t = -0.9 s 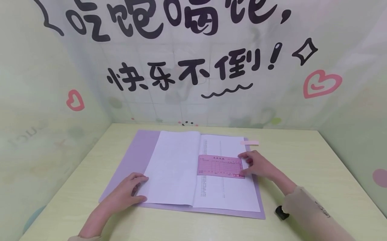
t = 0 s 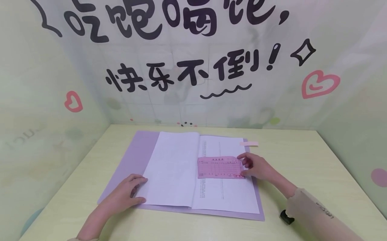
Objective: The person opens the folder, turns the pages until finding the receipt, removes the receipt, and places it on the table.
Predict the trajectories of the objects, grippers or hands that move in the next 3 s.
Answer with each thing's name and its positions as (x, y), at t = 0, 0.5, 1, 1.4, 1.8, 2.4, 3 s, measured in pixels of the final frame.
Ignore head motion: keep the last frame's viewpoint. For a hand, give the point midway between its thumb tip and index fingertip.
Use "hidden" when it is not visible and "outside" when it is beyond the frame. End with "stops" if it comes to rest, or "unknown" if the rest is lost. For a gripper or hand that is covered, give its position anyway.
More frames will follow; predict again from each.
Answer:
pink paper receipt: (221, 167) (221, 167) (220, 167) (225, 165) (234, 162) (254, 159) (277, 165)
right hand: (233, 166) (233, 163) (234, 163) (239, 164) (249, 160) (269, 156) (289, 160)

